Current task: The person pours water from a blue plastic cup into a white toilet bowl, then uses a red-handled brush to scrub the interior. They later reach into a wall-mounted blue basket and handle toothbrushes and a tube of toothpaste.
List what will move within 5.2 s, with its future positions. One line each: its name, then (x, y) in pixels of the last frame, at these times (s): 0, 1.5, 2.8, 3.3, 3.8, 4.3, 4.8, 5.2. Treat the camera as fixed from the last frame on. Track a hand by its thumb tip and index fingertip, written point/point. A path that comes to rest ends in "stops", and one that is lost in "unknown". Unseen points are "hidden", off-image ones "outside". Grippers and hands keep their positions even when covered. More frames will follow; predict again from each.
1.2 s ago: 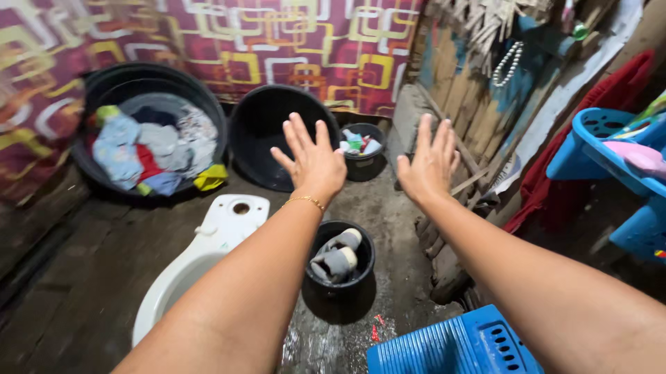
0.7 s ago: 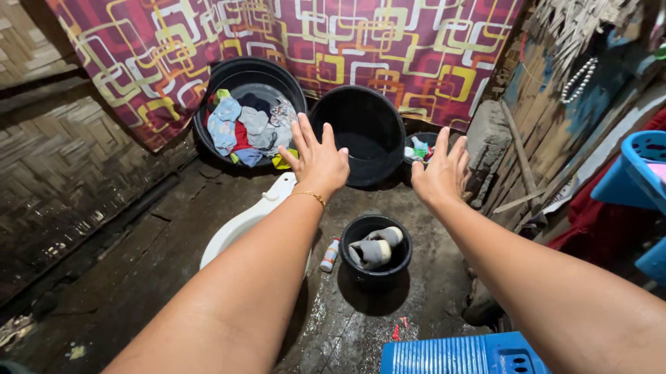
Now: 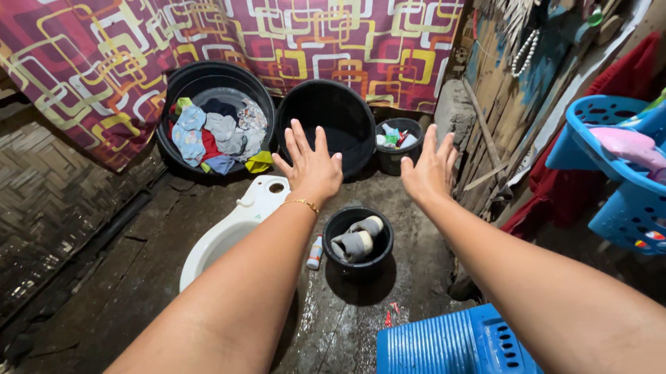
left hand: (338, 158)/(318, 127) (256, 139)/(239, 110) unknown
right hand: (404, 162)/(437, 125) (304, 140)/(336, 103) (313, 153)/(344, 118) (295, 156)/(322, 119) (296, 165)/(319, 122) (305, 189)/(330, 146) (256, 188)/(277, 141) (219, 204)/(242, 157)

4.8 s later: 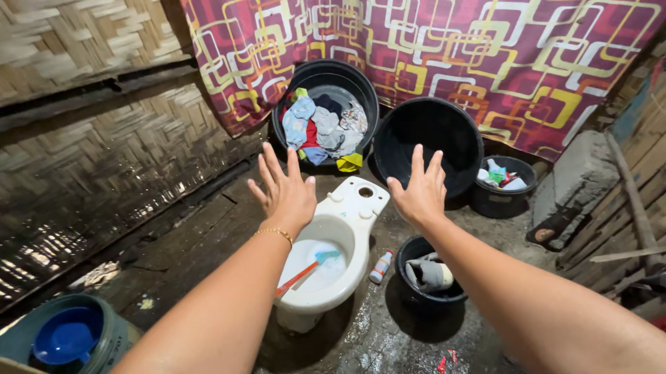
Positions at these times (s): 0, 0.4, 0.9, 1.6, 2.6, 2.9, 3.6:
red-handled toilet brush: (302, 274) (302, 274) (302, 274) (302, 274) (302, 286) (331, 282) (336, 267)
left hand: (313, 181)/(290, 149) (279, 188)/(258, 151) (256, 184)/(236, 152) (268, 231)/(249, 189) (277, 311)/(277, 315) (323, 304)/(326, 301) (310, 267)/(305, 260)
right hand: (390, 181)/(421, 144) (353, 187)/(384, 151) (322, 182)/(351, 144) (333, 222)/(359, 183) (306, 301)/(321, 276) (322, 295)/(319, 307) (334, 279)/(335, 282)

